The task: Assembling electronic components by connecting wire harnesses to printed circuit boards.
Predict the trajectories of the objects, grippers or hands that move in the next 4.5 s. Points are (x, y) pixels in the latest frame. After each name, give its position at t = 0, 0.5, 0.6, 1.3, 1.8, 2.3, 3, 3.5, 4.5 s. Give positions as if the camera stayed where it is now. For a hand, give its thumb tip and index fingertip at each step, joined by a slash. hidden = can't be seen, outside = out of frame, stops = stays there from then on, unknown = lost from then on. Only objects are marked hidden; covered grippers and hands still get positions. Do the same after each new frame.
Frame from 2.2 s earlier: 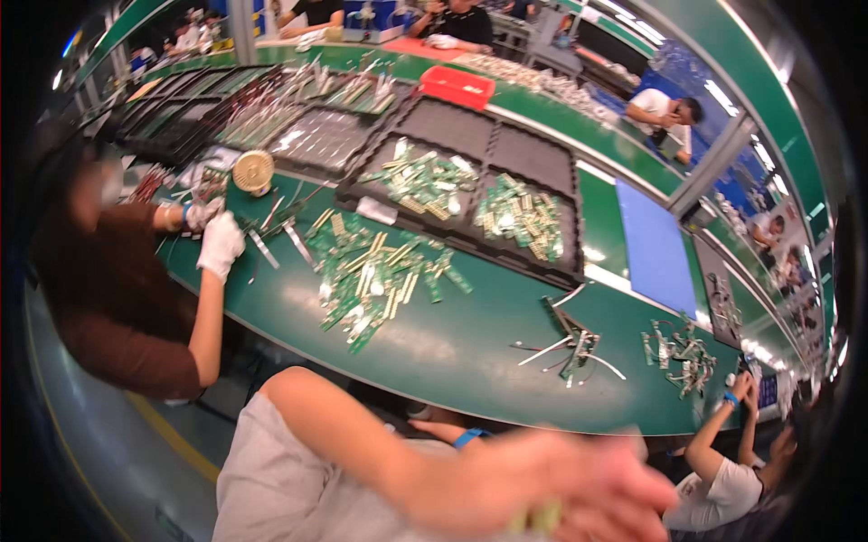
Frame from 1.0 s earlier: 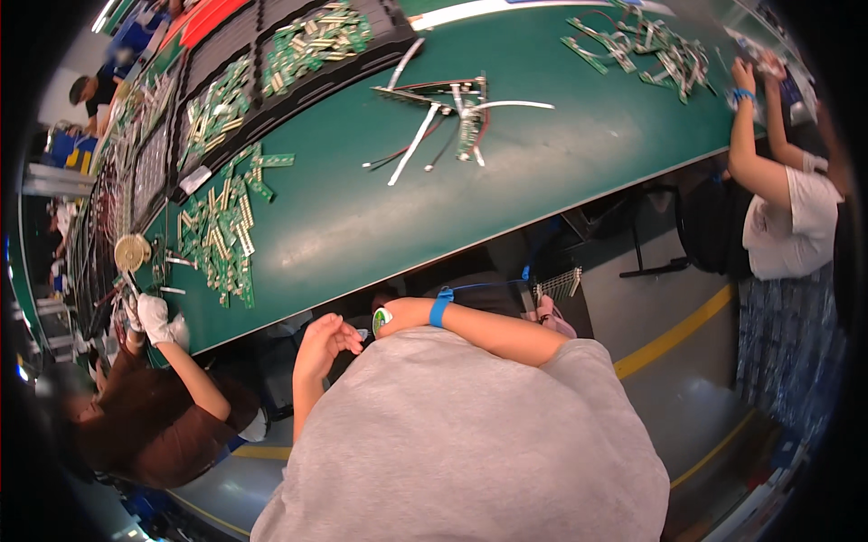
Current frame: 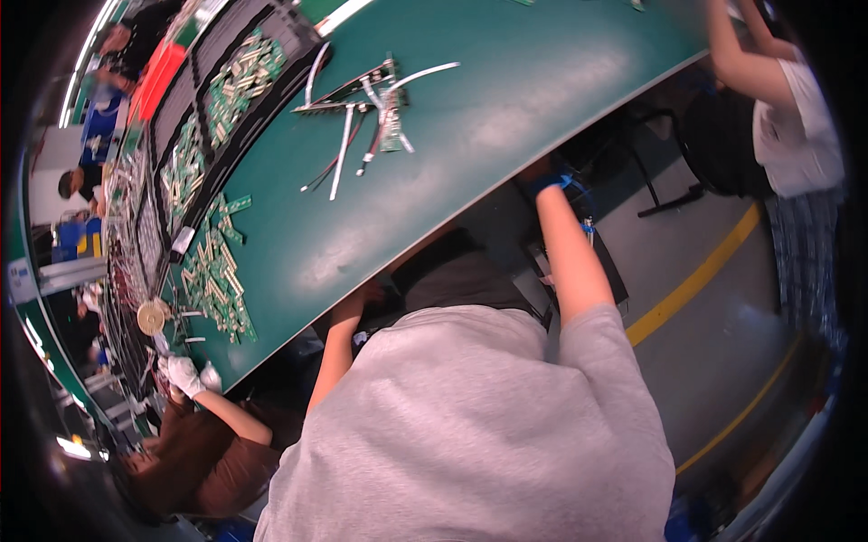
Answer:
narrow green circuit board: hidden hidden hidden hidden hidden hidden (208, 238) (248, 229) (247, 229)
green circuit board with wire harness: hidden hidden hidden hidden hidden hidden (374, 89) (343, 102) (252, 236)
left hand: (360, 282)/(366, 281) (303, 321)/(309, 315) (299, 312)/(304, 306) (344, 302)/(342, 295) (256, 360)/(258, 355) (263, 304)/(248, 294) (210, 240)/(199, 222) (240, 224)/(250, 204) (248, 232)/(240, 210)
right hand: (500, 152)/(502, 131) (542, 156)/(543, 138) (548, 159)/(548, 142) (401, 300)/(394, 287) (260, 234)/(237, 204) (249, 243)/(231, 232) (342, 36)/(359, 25) (311, 54)/(312, 27) (235, 224)/(255, 228)

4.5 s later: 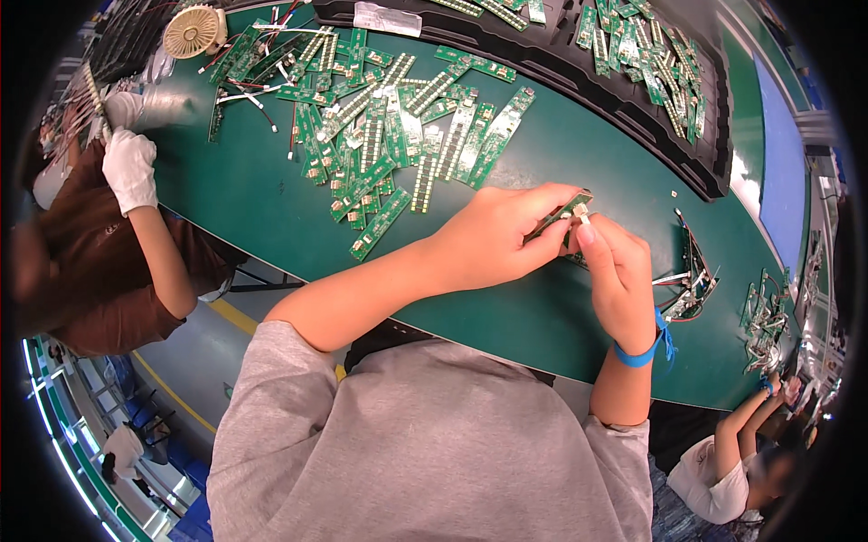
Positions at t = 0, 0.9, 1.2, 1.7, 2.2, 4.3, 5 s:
narrow green circuit board: (557, 217) (568, 229) (554, 222) (549, 223) (566, 294) (565, 207) (559, 194)
green circuit board with wire harness: (575, 259) (564, 258) (579, 291) (570, 289) (550, 292) (561, 263) (567, 256)
left hand: (557, 226)/(580, 195) (545, 239)/(579, 211) (547, 233)/(580, 195) (542, 232)/(575, 197) (557, 269)/(548, 242) (545, 174)/(542, 179) (555, 207)/(553, 175)
right hand: (586, 227)/(573, 242) (575, 238)/(574, 247) (591, 245)/(586, 250) (576, 238)/(573, 251) (581, 233)/(572, 250) (581, 218)/(574, 222) (577, 217)/(577, 223)

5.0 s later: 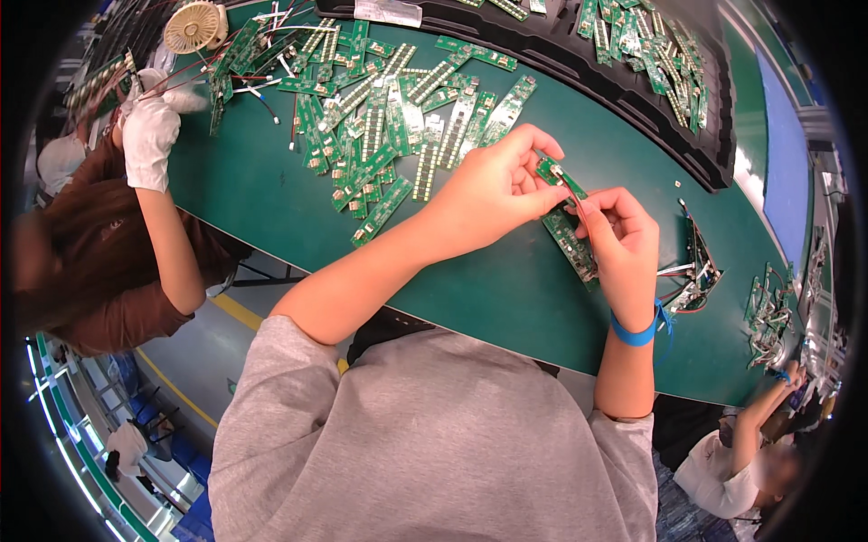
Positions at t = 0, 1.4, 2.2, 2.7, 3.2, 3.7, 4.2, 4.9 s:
narrow green circuit board: (563, 183) (563, 191) (559, 195) (560, 180) (595, 164) (607, 158) (658, 148) (673, 158)
green circuit board with wire harness: (571, 245) (572, 250) (564, 244) (568, 244) (576, 232) (582, 227) (603, 223) (623, 228)
left hand: (559, 195)/(556, 163) (554, 191)/(565, 175) (553, 194)/(548, 180) (551, 187)/(557, 168) (551, 181)/(557, 143) (544, 168)/(551, 145) (505, 124)/(513, 98) (489, 138)/(501, 100)
right hand: (581, 206)/(581, 212) (581, 207)/(576, 211) (565, 211)/(570, 212) (577, 209)/(572, 206) (605, 199)/(593, 176) (624, 191)/(604, 163) (654, 194)/(653, 149) (651, 190)/(668, 154)

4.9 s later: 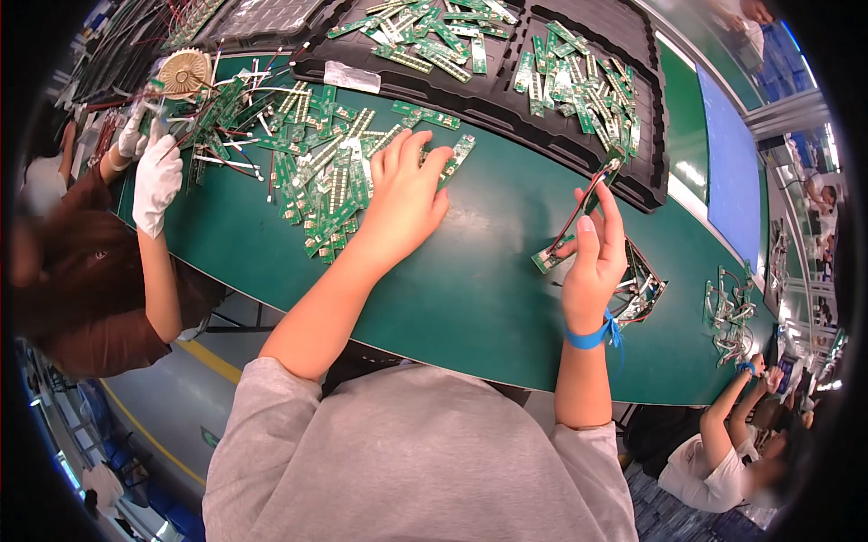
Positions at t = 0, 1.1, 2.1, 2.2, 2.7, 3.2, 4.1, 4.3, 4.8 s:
narrow green circuit board: (598, 187) (543, 172) stops
green circuit board with wire harness: (555, 253) (577, 237) stops
narrow green circuit board: (454, 159) (456, 173) (486, 211) (489, 212) (480, 227) (481, 235) (485, 217) (487, 222) (492, 220)
green circuit board with wire harness: hidden (632, 310) (495, 267) (496, 264) (498, 268) (502, 269) (493, 270) stops
left hand: (438, 189)/(447, 155) (462, 186)/(466, 144) (489, 216)/(503, 188) (489, 219)/(503, 189) (491, 221)/(507, 185) (490, 215)/(495, 192) (485, 210)/(478, 177) (488, 215)/(482, 177) (489, 222)/(486, 190)
right hand: (581, 218)/(596, 184) (666, 276)/(665, 266) (518, 245)/(524, 240) (511, 243)/(517, 238) (514, 243)/(522, 237) (510, 245)/(521, 243) (513, 249)/(514, 245) (509, 249)/(510, 245) (499, 260)/(501, 256)

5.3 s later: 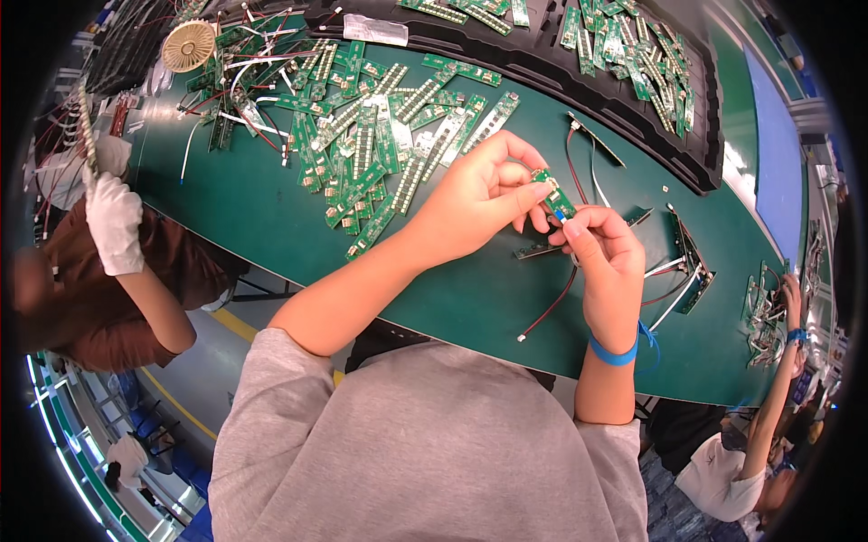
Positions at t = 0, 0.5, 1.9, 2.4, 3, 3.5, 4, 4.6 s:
narrow green circuit board: (555, 198) (561, 203) (552, 200) (549, 206) (540, 189) (552, 212) (574, 215) (562, 237)
green circuit board with wire harness: (540, 251) (540, 251) (541, 250) (553, 248) (553, 245) (563, 238) (563, 244) (559, 251)
left hand: (544, 191)/(542, 169) (550, 201)/(547, 178) (549, 218)/(549, 184) (539, 192)/(525, 160) (537, 182)/(539, 169) (553, 221)/(563, 199) (554, 227)/(570, 206) (522, 172)/(534, 143)
right hand: (567, 228)/(566, 225) (573, 227)/(574, 228) (564, 222)/(572, 225) (595, 246)/(617, 231) (555, 304)/(555, 277) (564, 224)/(574, 224) (566, 230)/(582, 237) (590, 247)/(597, 252)

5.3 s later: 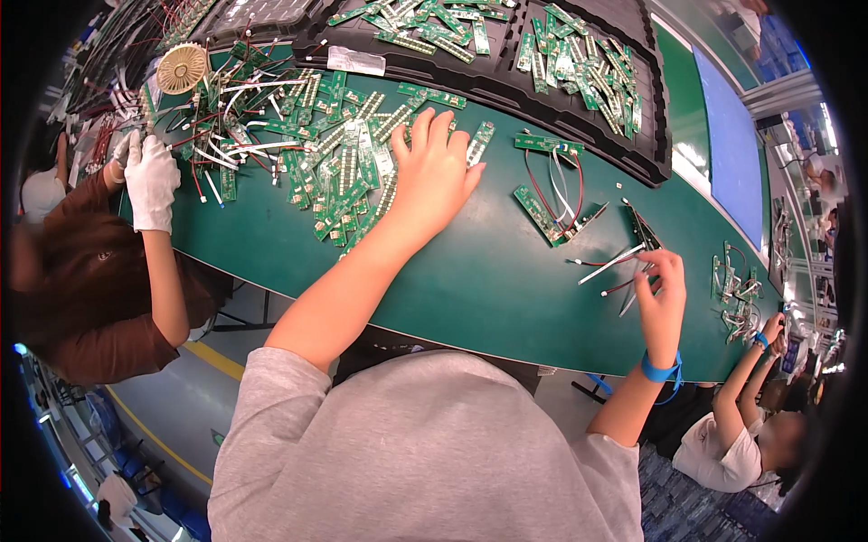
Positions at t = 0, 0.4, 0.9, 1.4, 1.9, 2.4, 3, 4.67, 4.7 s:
narrow green circuit board: (479, 142) (491, 147) (489, 164) (508, 181) (515, 203) (522, 220) stops
green circuit board with wire harness: hidden hidden (660, 272) (566, 274) (552, 283) (561, 290) (552, 283) (540, 281) (538, 281)
left hand: (471, 162)/(461, 145) (474, 160)/(472, 140) (499, 175)/(499, 147) (511, 200)/(526, 185) (511, 223)/(525, 198) (515, 243)/(530, 235) (525, 209)/(528, 227) (511, 190)/(524, 203) (511, 189)/(524, 202)
right hand: (641, 274)/(644, 259) (623, 304)/(627, 287) (699, 273)/(697, 267) (578, 220)/(571, 207) (540, 215)/(539, 221) (542, 231)/(543, 243) (547, 234)/(535, 226) (554, 238)/(553, 233) (554, 237)/(554, 234)

